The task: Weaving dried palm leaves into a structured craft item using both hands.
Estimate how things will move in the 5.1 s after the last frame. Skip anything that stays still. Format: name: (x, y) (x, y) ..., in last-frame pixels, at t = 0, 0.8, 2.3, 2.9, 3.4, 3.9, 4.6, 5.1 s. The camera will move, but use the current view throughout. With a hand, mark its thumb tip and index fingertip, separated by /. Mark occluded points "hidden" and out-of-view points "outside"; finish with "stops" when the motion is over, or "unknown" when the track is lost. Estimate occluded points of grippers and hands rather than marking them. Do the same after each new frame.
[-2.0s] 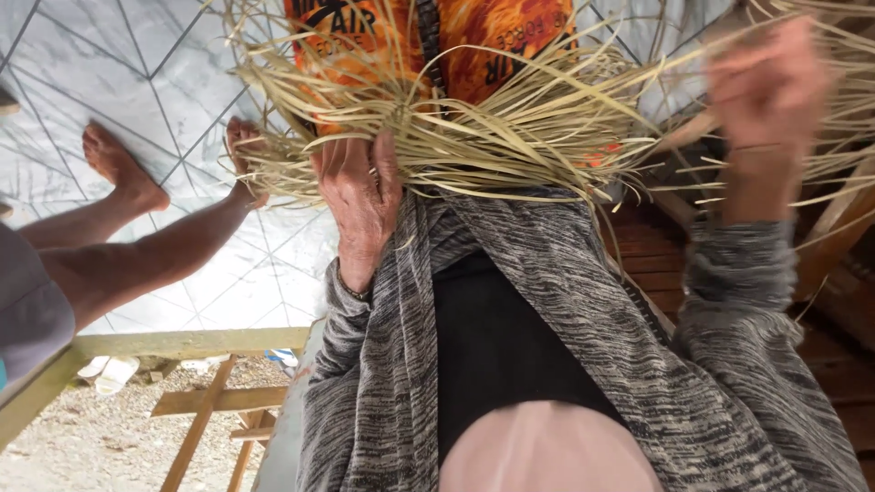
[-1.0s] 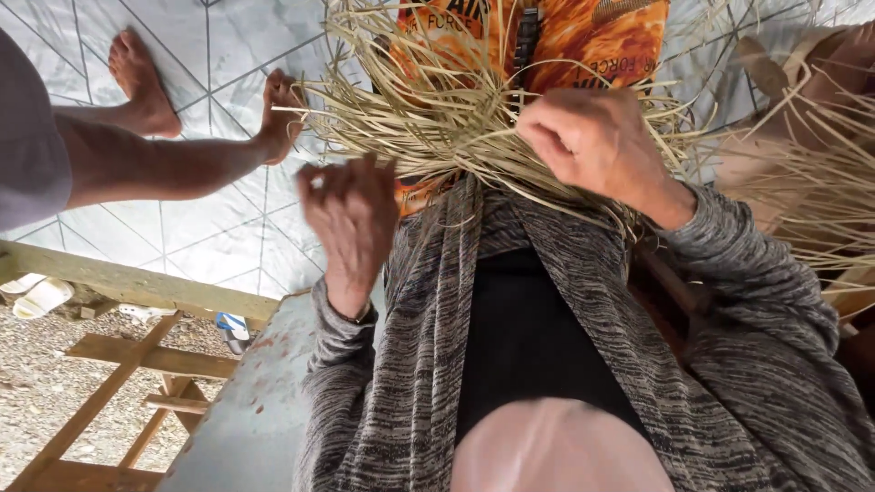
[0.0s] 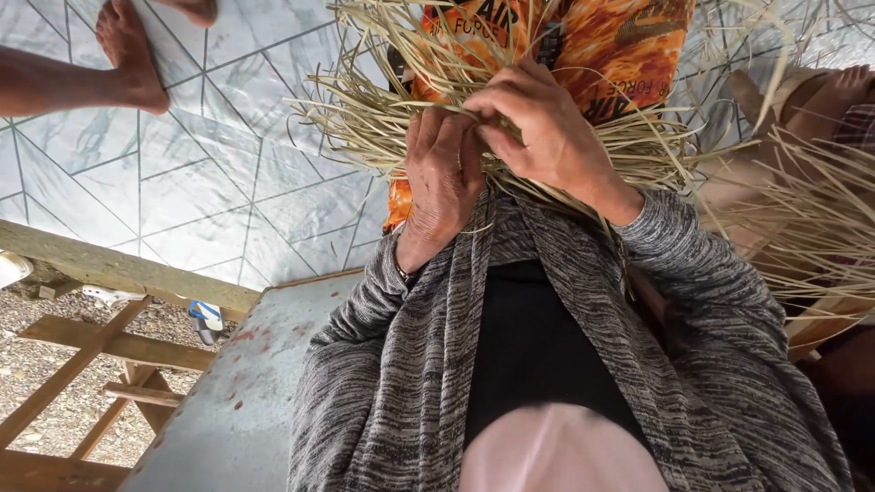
partly woven palm leaf piece: (468, 116) (468, 118) (473, 109) (474, 110) (489, 104) (490, 103) (485, 93) (491, 99)
left hand: (474, 126)/(476, 126) (470, 128)/(474, 137) (475, 127)/(477, 136) (480, 123)/(473, 141) (483, 117)/(480, 133) (490, 115)/(489, 123) (481, 119)/(489, 114) (490, 109)/(486, 120)
right hand: (481, 129)/(473, 109) (516, 155)/(520, 156) (488, 115)/(486, 95) (484, 128)/(499, 120) (514, 134)/(523, 128) (515, 135)/(511, 130) (500, 108)/(497, 88) (509, 141)/(526, 131)

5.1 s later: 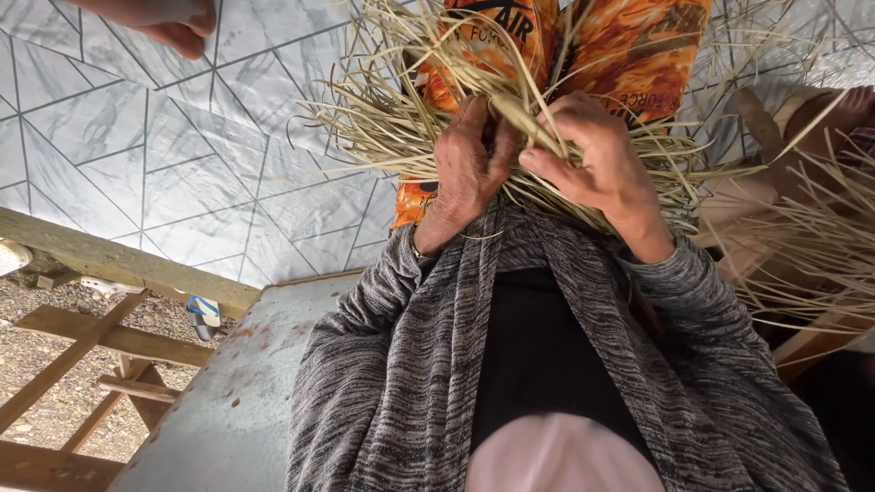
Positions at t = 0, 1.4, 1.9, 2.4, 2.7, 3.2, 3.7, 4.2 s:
partly woven palm leaf piece: (506, 107) (516, 116) (526, 101) (540, 118) (533, 118) (539, 119) (529, 118) (540, 114)
left hand: (504, 117)/(500, 127) (510, 119)/(515, 133) (511, 96)/(501, 122) outside (515, 68)/(503, 75) (543, 112)/(536, 96) (520, 89)/(514, 89) (531, 94)/(510, 109)
right hand: (522, 149)/(539, 140) (527, 156)/(544, 148) (554, 150)/(533, 119) (575, 164)/(553, 132) (548, 170)/(552, 131) (574, 184)/(591, 143) (746, 151)/(754, 138) (538, 133)/(550, 131)

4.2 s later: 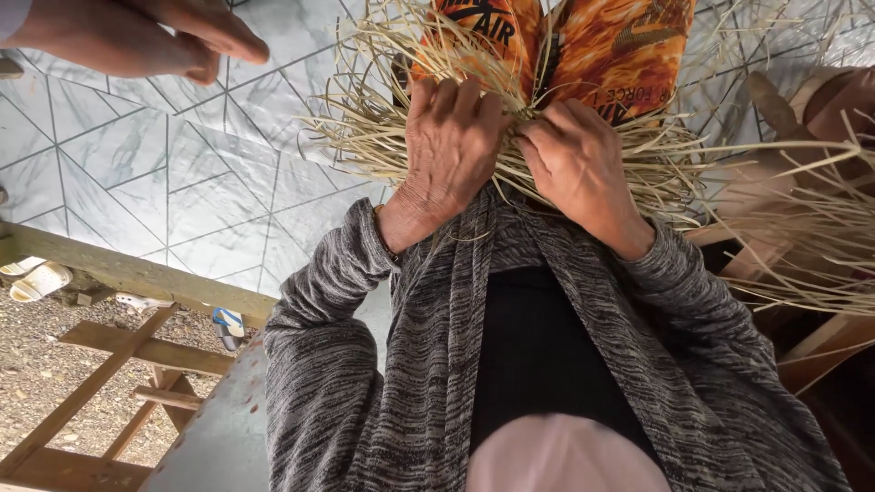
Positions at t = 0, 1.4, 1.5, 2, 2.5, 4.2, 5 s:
partly woven palm leaf piece: (517, 116) (522, 125) (522, 123) (514, 124) (525, 135) (541, 140) (533, 140)
left hand: (505, 98)/(485, 113) (505, 138)/(510, 148) (514, 140)/(510, 149) (511, 140)/(514, 145) (521, 149)/(520, 154) (548, 161)/(545, 162) (531, 165)/(522, 166)
right hand: (517, 135)/(528, 132) (542, 132)/(541, 135) (546, 134)/(539, 137) (526, 144)/(520, 121) (533, 157)/(532, 164) unknown

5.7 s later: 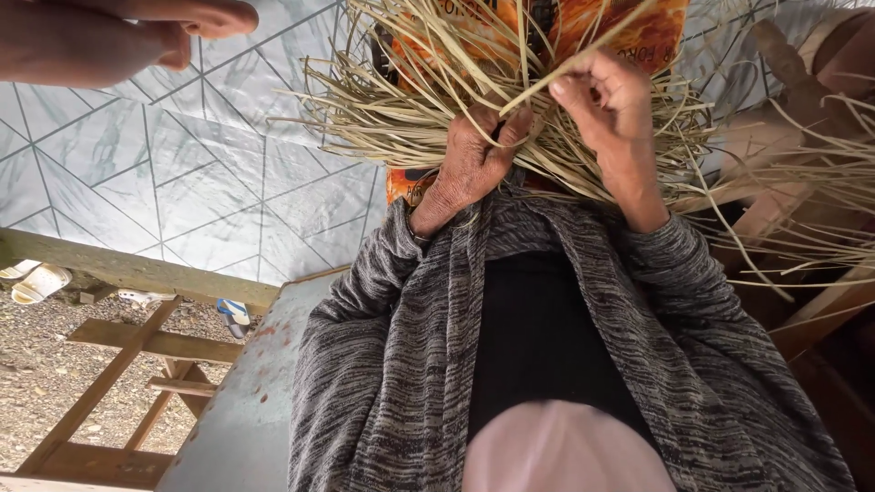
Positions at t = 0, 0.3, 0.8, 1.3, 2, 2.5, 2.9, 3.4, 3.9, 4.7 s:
partly woven palm leaf piece: (528, 107) (532, 106) (536, 107) (542, 109) (543, 89) (544, 54) outside outside outside (524, 23)
left hand: (526, 116)/(515, 140) (523, 122)/(533, 130) (527, 120)/(532, 122) (536, 127)/(535, 118) (525, 116)/(506, 136) (529, 47)/(525, 66) outside/(498, 4) outside outside (485, 62)/(445, 111)
right hand: (553, 82)/(554, 85) (539, 86)/(548, 96) (567, 114)/(562, 116) (522, 154)/(529, 142) (782, 51)/outside (532, 162)/(594, 43) (546, 70)/(570, 3) (524, 95)/outside (594, 4)/outside (561, 87)/(564, 37)

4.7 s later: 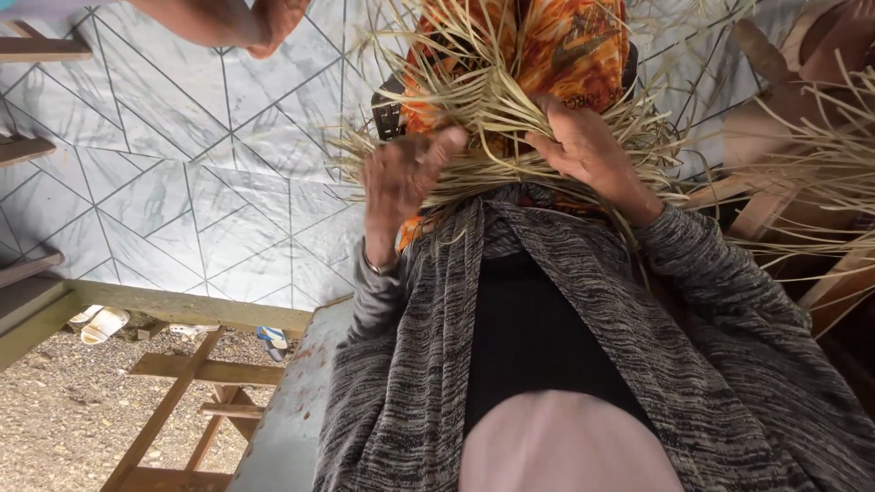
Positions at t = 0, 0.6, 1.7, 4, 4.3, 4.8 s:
partly woven palm leaf piece: (489, 93) (476, 88) (487, 89) (473, 118) (475, 120) (489, 111)
left hand: (452, 144)/(429, 177) (481, 108)/(455, 83) (484, 108)/(479, 94) (477, 134)/(478, 133) (463, 134)/(457, 130) (470, 135)/(465, 132)
right hand: (527, 140)/(524, 101) (508, 114)/(503, 84) (514, 119)/(512, 95) (471, 72)/(442, 83) unknown

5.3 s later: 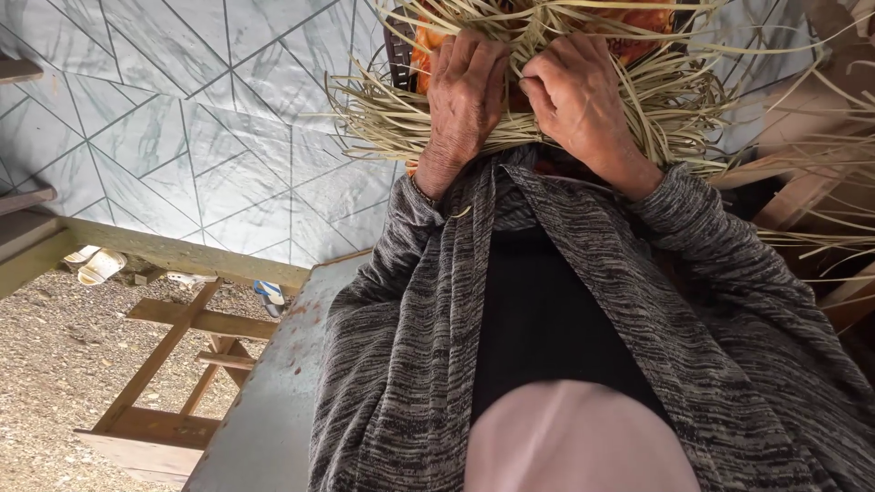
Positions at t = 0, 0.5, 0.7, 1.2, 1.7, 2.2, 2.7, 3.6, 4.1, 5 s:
left hand: (507, 56)/(505, 50) (518, 59)/(525, 62) (517, 62)/(519, 67) (515, 60)/(515, 67) (518, 57)/(518, 39) (518, 53)/(518, 39) (516, 44)/(515, 44) (508, 47)/(517, 47) (521, 61)/(516, 51) (515, 45)/(506, 49)
right hand: (523, 79)/(536, 77) (530, 55)/(527, 58) (529, 48)/(532, 55) unknown

